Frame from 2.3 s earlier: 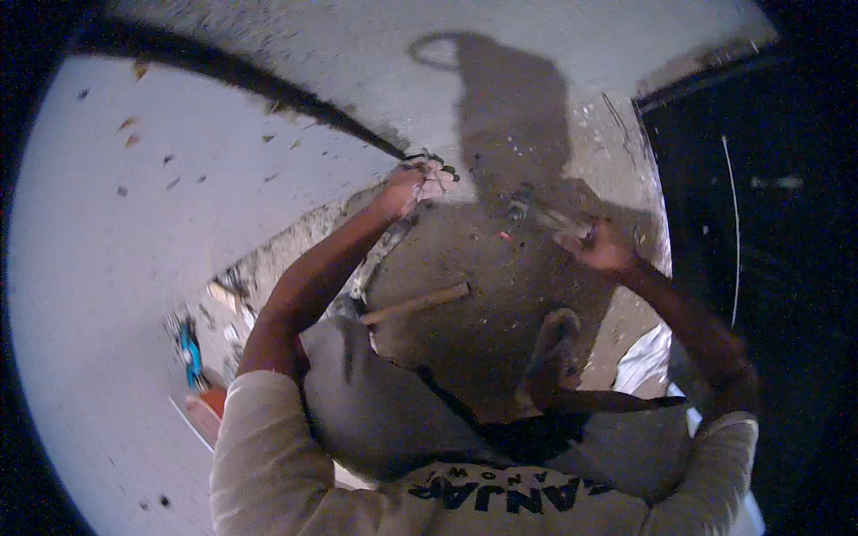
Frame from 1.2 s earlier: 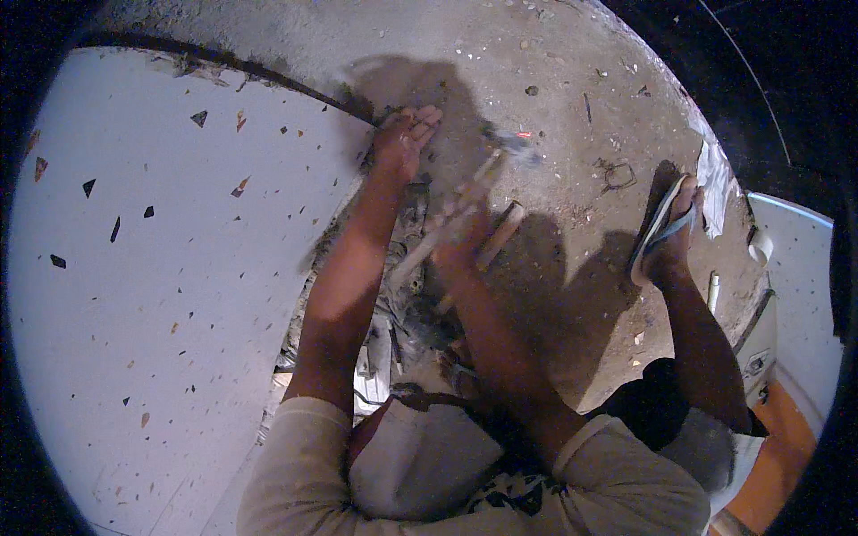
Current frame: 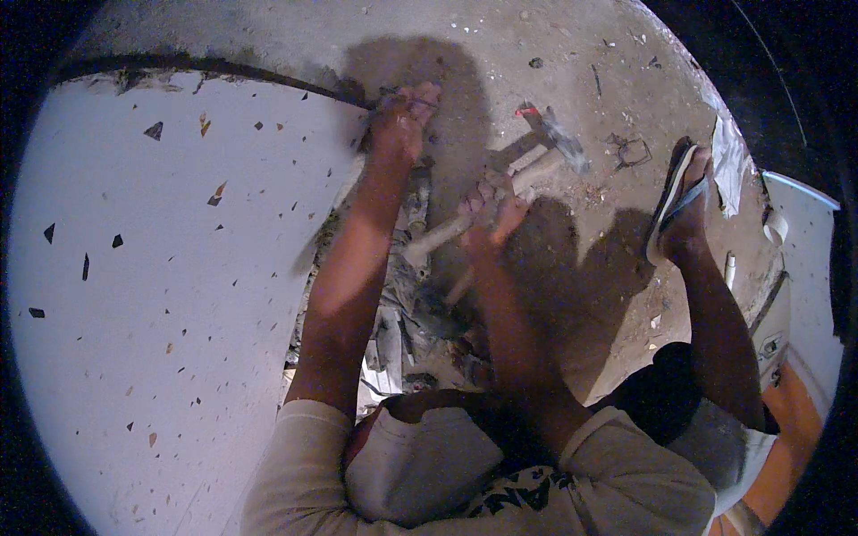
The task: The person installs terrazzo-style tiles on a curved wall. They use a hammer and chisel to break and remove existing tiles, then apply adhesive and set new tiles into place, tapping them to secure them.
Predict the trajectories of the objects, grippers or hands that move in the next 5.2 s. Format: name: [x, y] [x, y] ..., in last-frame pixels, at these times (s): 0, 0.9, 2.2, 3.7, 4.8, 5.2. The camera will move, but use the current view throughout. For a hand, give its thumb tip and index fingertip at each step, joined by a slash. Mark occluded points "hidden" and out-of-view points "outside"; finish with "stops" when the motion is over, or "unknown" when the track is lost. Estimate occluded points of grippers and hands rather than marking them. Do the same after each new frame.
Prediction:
steel hammer with pale wooden handle: [507, 188] [442, 180] [458, 190] [450, 182] [438, 177] [489, 191]
left hand: [402, 94]/[408, 90] [415, 92]/[417, 82] [413, 99]/[410, 82] [402, 86]/[416, 82] [421, 99]/[411, 85] [412, 89]/[416, 86]
right hand: [494, 186]/[485, 175] [475, 181]/[465, 173] [461, 177]/[454, 176] [453, 180]/[448, 178] [424, 172]/[429, 174] [476, 176]/[483, 181]

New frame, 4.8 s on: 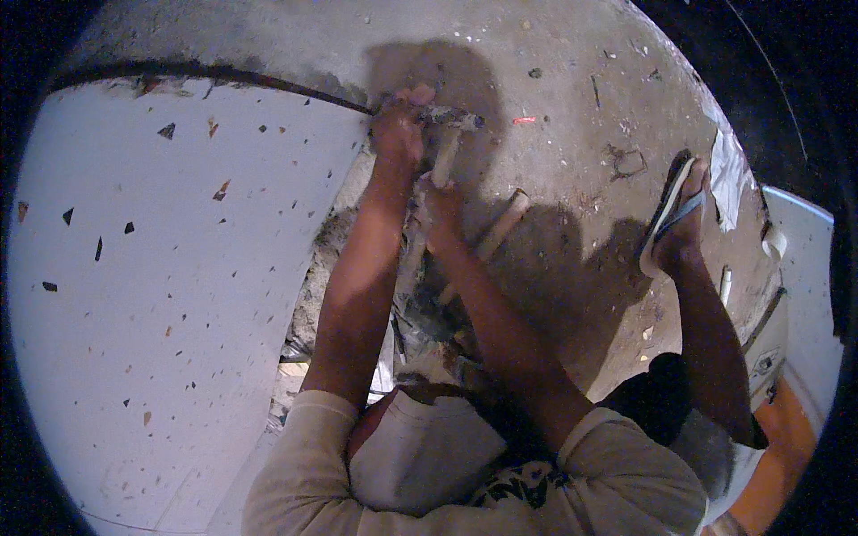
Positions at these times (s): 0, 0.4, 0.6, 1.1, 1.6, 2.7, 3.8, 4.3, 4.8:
steel hammer with pale wooden handle: [437, 181] [486, 197] [489, 190] [517, 196] [520, 194] [515, 203] stops
tape measure: hidden hidden hidden hidden hidden [414, 379] [267, 292] hidden hidden
left hand: [424, 106]/[415, 92] [416, 96]/[419, 92] [420, 97]/[418, 94] [441, 103]/[445, 99] [446, 163]/[428, 158] [430, 381]/[403, 383] [343, 284]/[267, 249] unknown
right hand: [423, 175]/[428, 178] [474, 181]/[481, 187] [481, 179]/[487, 183] [530, 117]/[543, 110] [528, 69]/[511, 51] [503, 125]/[489, 111] [403, 108]/[397, 119] [410, 91]/[399, 93] [402, 105]/[402, 96]

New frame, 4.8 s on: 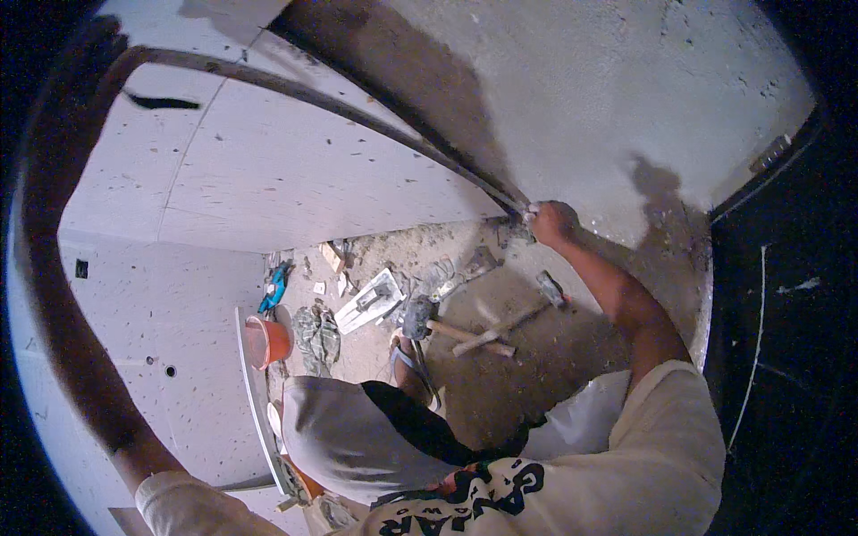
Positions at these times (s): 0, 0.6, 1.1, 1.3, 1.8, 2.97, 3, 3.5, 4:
tape measure: [107, 43] outside [197, 3] outside outside [315, 182] [327, 194] [407, 267] [428, 272]
right hand: [533, 218]/[540, 213] [539, 211]/[546, 208] [522, 220]/[527, 219] [525, 220]/[530, 218] [525, 220]/[529, 218] [549, 231]/[550, 225] [550, 233]/[552, 228] [491, 278]/[491, 268] unknown

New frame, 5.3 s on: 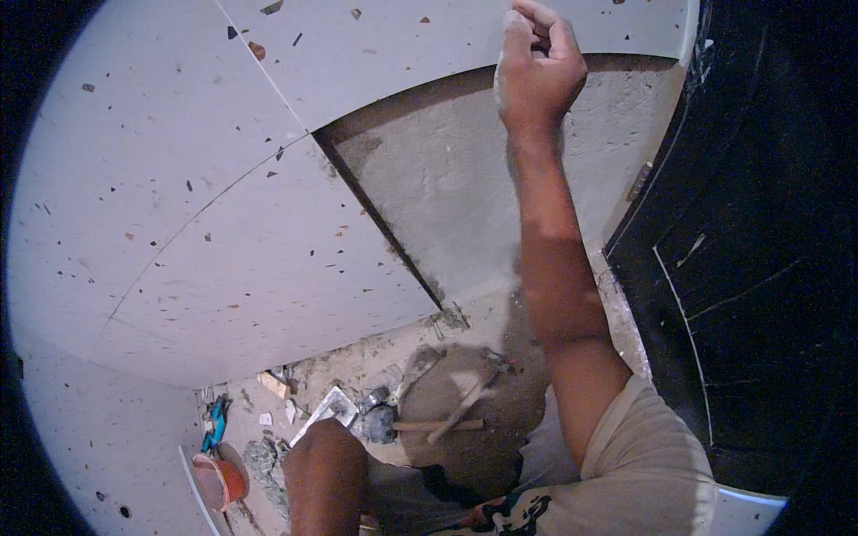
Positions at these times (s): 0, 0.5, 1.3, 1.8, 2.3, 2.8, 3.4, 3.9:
right hand: [520, 15]/[522, 5] [479, 32]/[481, 25] [346, 160]/[351, 147] [363, 148]/[365, 143] [374, 142]/[375, 138] [374, 141]/[379, 139] [359, 155]/[361, 146] [350, 156]/[352, 149]

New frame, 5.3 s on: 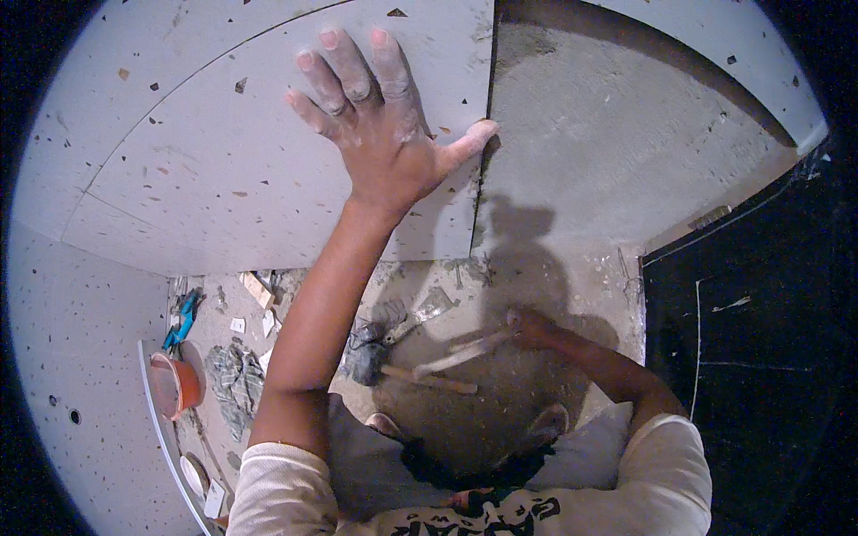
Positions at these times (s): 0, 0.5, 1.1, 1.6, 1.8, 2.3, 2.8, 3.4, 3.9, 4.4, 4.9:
steel hammer with pale wooden handle: [472, 351] [560, 261] [596, 228] [583, 223] [581, 227] [571, 230] [526, 303] [515, 340] [513, 348] [499, 360] [491, 363]
right hand: [514, 335]/[510, 318] [597, 284]/[598, 262] [642, 260]/[645, 246] [636, 234]/[638, 228] [640, 230]/[642, 228] [614, 237]/[613, 232] [566, 282]/[563, 269] [544, 307]/[546, 302] [554, 317]/[557, 310] [551, 332]/[552, 321] [555, 333]/[555, 322]

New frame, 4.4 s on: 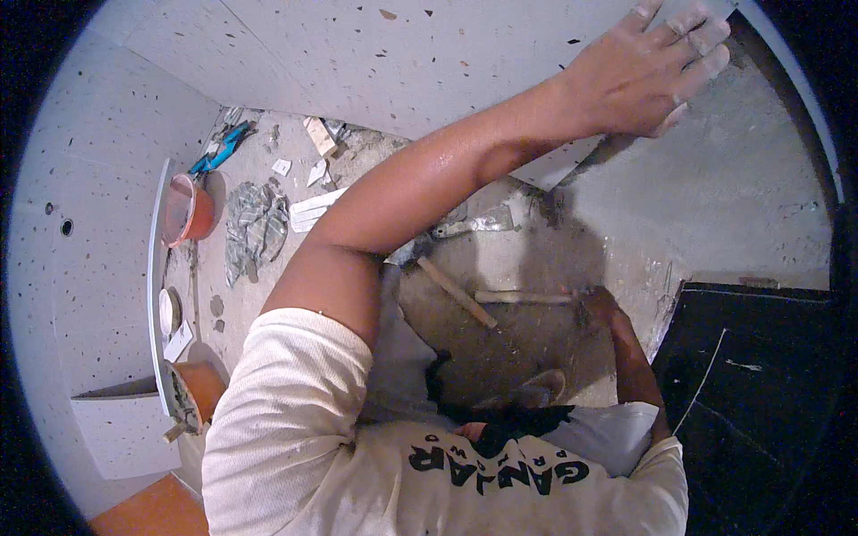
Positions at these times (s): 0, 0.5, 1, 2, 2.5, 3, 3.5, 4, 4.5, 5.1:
metal putty knife: [480, 221] [480, 221] [480, 221] [482, 234] [533, 225] [575, 187] [579, 172] [631, 140] [655, 187] [654, 195]
left hand: [694, 104]/[723, 43] [673, 109]/[679, 76] [399, 211]/[390, 204] [440, 200]/[439, 183] [422, 185]/[421, 172] [430, 186]/[429, 171] [425, 189]/[422, 174] [437, 172]/[433, 163] [445, 18]/[440, 34] [550, 20]/[533, 33]
right hand: [578, 300]/[581, 291] [581, 303]/[584, 293] [577, 285]/[578, 281] [465, 248]/[473, 232] [526, 258]/[529, 254] [563, 216]/[559, 211] [567, 196]/[564, 192] [607, 172]/[603, 168] [634, 211]/[629, 210] [637, 221]/[634, 221]

